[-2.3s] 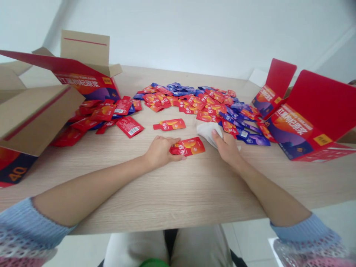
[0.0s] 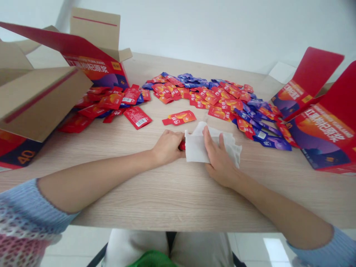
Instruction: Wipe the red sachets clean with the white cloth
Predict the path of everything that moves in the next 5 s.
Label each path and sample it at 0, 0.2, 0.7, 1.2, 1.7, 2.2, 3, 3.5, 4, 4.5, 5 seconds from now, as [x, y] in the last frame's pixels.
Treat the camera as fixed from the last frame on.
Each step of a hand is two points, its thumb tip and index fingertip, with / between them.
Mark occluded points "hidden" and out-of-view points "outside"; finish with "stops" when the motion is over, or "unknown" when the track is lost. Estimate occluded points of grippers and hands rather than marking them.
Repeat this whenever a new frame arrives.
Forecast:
red sachet: [182, 145] [184, 147] [201, 147] [190, 146] [190, 146] [200, 147] [191, 146] [197, 146] [198, 145] [191, 145] [185, 144]
white cloth: [211, 145] [213, 142] [225, 131] [218, 139] [222, 139] [231, 133] [218, 137] [224, 138] [230, 138] [225, 141] [223, 143]
left hand: [189, 153]/[187, 145] [192, 155]/[186, 146] [195, 157]/[191, 137] [196, 157]/[188, 143] [195, 157]/[191, 138] [193, 155]/[191, 138] [195, 154]/[187, 142] [195, 155]/[191, 137] [197, 155]/[191, 138] [196, 154]/[192, 140] [194, 154]/[192, 142]
right hand: [205, 157]/[205, 128] [199, 159]/[191, 139] [221, 132]/[219, 128] [201, 152]/[194, 133] [214, 154]/[202, 146] [222, 140]/[217, 133] [201, 146]/[193, 133] [217, 145]/[209, 144] [212, 143]/[208, 128] [208, 152]/[199, 135] [203, 154]/[194, 136]

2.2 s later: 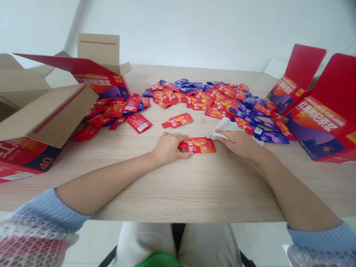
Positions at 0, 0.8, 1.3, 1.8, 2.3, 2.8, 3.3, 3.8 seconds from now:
red sachet: [198, 145] [189, 146] [195, 145] [196, 144] [189, 145] [184, 144] [195, 145] [197, 143]
white cloth: [227, 131] [213, 135] [219, 135] [225, 135] [221, 138] [219, 140] [227, 139] [237, 142]
right hand: [219, 138]/[214, 132] [198, 145]/[190, 133] [213, 142]/[206, 142] [209, 142]/[204, 128] [206, 149]/[196, 134] [201, 151]/[191, 136] [213, 150]/[202, 141] [217, 143]/[210, 129]

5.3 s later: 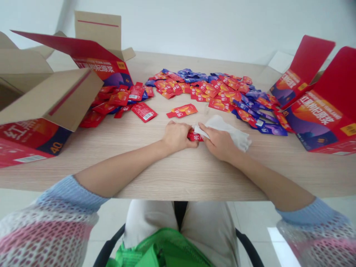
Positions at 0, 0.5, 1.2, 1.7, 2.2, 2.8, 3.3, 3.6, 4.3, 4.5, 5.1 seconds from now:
red sachet: [195, 136] [197, 134] [200, 124] [198, 127] [194, 147] [188, 143] [199, 141] stops
white cloth: [222, 131] [223, 129] [223, 128] [234, 122] [219, 134] [219, 141] [224, 132] [221, 125] [217, 137] [221, 134] [233, 130]
left hand: [196, 141]/[190, 134] [199, 145]/[191, 132] [200, 147]/[201, 145] [190, 143]/[189, 148] [187, 136]/[186, 141] [186, 135]/[182, 141] [176, 135]/[177, 141] [179, 132]/[179, 140] unknown
right hand: [202, 137]/[198, 124] [217, 134]/[208, 127] [209, 137]/[201, 125] [213, 125]/[208, 116] [199, 144]/[196, 122] [207, 163]/[193, 155] [225, 128]/[215, 124] [220, 127]/[213, 118] [196, 155]/[190, 152] [222, 135]/[218, 144] [216, 130]/[219, 116]

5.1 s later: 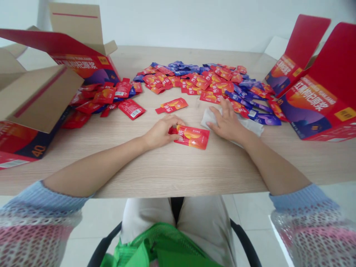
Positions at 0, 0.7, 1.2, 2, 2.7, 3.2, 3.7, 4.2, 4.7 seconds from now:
red sachet: [191, 136] [187, 134] [187, 143] [195, 131] [185, 146] [191, 135] [184, 135] [190, 138] [190, 131]
white cloth: [225, 122] [203, 128] [207, 129] [240, 122] [204, 125] [216, 122] [212, 124] [213, 126] [217, 128]
left hand: [182, 136]/[185, 128] [185, 136]/[181, 129] [185, 146]/[185, 140] [182, 145]/[180, 149] [187, 151]/[179, 149] [186, 151]/[178, 148] [186, 152]/[178, 152] [193, 154]/[182, 152] [188, 151]/[183, 149]
right hand: [208, 123]/[211, 109] [202, 122]/[202, 117] [194, 139]/[189, 134] [222, 120]/[220, 118] [189, 143]/[180, 138] [199, 128]/[192, 125] [193, 135]/[187, 133] [197, 134]/[190, 135] [199, 140]/[190, 144]

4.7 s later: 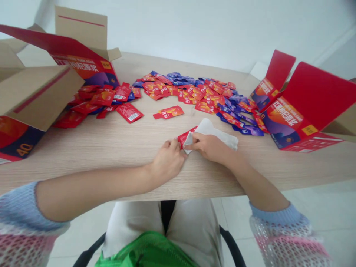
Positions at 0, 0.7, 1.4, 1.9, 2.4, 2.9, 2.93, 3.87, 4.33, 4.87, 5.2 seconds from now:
red sachet: [186, 137] [184, 148] [188, 138] [188, 139] [188, 140] [183, 143] [182, 143] [192, 133] [189, 130] [174, 113] [113, 88]
white cloth: [211, 136] [203, 133] [224, 132] [198, 133] [211, 126] [207, 130] [206, 130] [212, 125] stops
left hand: [184, 156]/[179, 155] [178, 156]/[179, 155] [179, 157]/[178, 158] [179, 156]/[179, 156] [180, 155]/[178, 158] [181, 158]/[179, 159] [181, 158]/[179, 159] [186, 148]/[185, 130] [184, 141]/[182, 137] [166, 120]/[167, 122] [111, 87]/[112, 84]
right hand: [194, 146]/[185, 149] [189, 144]/[178, 141] [205, 125]/[202, 121] [184, 148]/[175, 145] [196, 130]/[190, 129] [195, 136]/[187, 133] [193, 138]/[185, 136] [206, 135]/[203, 136] stops

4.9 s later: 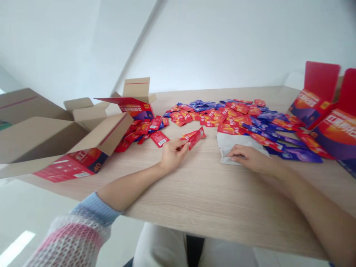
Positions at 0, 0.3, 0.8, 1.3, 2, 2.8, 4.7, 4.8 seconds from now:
red sachet: [194, 139] [149, 122] [153, 127] [158, 130] [165, 133] stops
red sachet: [188, 136] [188, 136] [188, 136] [188, 136] [212, 164] [214, 166] hidden hidden
white cloth: [238, 147] [237, 147] [239, 148] [242, 148] [232, 144] [232, 147] [217, 156] [218, 153]
left hand: [188, 144]/[189, 145] [149, 122]/[150, 119] [149, 135]/[148, 135] [185, 138]/[182, 134] [206, 176]/[206, 155] [211, 179]/[206, 165] [198, 162]/[200, 147] [196, 161]/[200, 148]
right hand: [230, 159]/[226, 160] [231, 160]/[227, 161] [232, 159]/[227, 160] [230, 156]/[225, 153] [231, 148]/[230, 146] [219, 154]/[215, 153] [202, 173]/[196, 160] [202, 172]/[196, 158]

